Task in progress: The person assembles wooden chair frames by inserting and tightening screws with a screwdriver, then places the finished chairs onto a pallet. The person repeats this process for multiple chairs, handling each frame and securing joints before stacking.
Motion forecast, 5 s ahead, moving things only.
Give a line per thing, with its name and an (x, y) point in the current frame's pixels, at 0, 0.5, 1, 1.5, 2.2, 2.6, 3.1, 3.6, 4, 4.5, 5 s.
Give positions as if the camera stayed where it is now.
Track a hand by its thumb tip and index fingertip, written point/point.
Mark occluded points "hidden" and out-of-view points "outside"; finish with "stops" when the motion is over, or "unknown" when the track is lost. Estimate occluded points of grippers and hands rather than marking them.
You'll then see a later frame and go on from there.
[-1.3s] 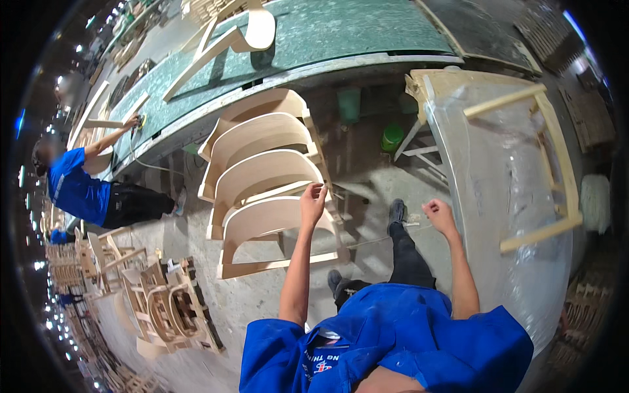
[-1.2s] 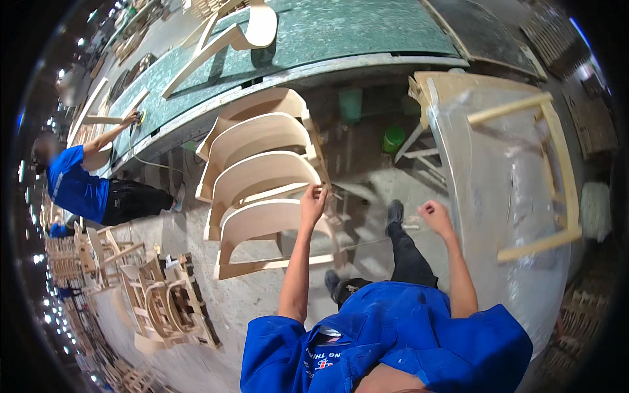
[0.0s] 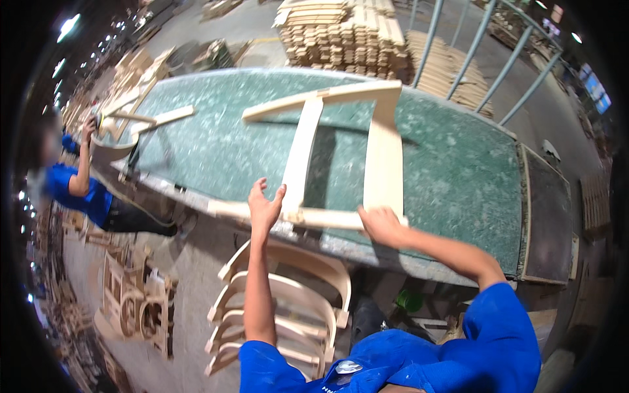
pale wooden chair frame with curved backrest: (310, 152) (439, 268) hidden hidden outside outside outside outside stops
left hand: (287, 187)/(269, 182) (395, 247)/(390, 238) unknown
right hand: (364, 229)/(366, 215) (465, 363)/(472, 356) outside outside outside outside outside unknown

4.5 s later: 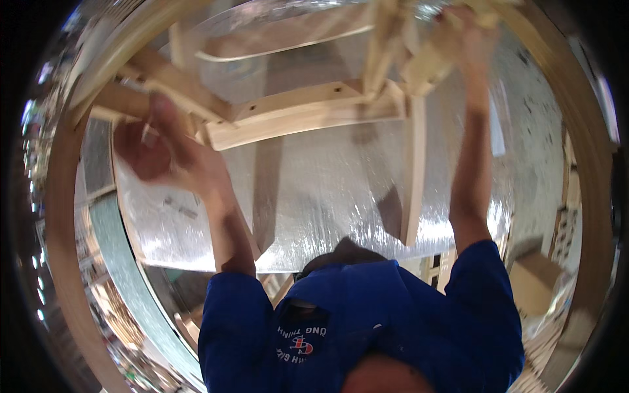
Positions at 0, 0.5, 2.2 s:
yellowish wooden leg frame with handwriting: (295, 98) (288, 105) (324, 101)
metal hex key: (191, 187) (191, 187) (450, 68)
metal hex key: (181, 207) hidden (275, 63)
left hand: (147, 95)/(129, 103) (147, 120)/(139, 112) (297, 77)/(294, 69)
right hand: (450, 23)/(446, 11) (469, 17)/(467, 5) (475, 84)/(483, 75)

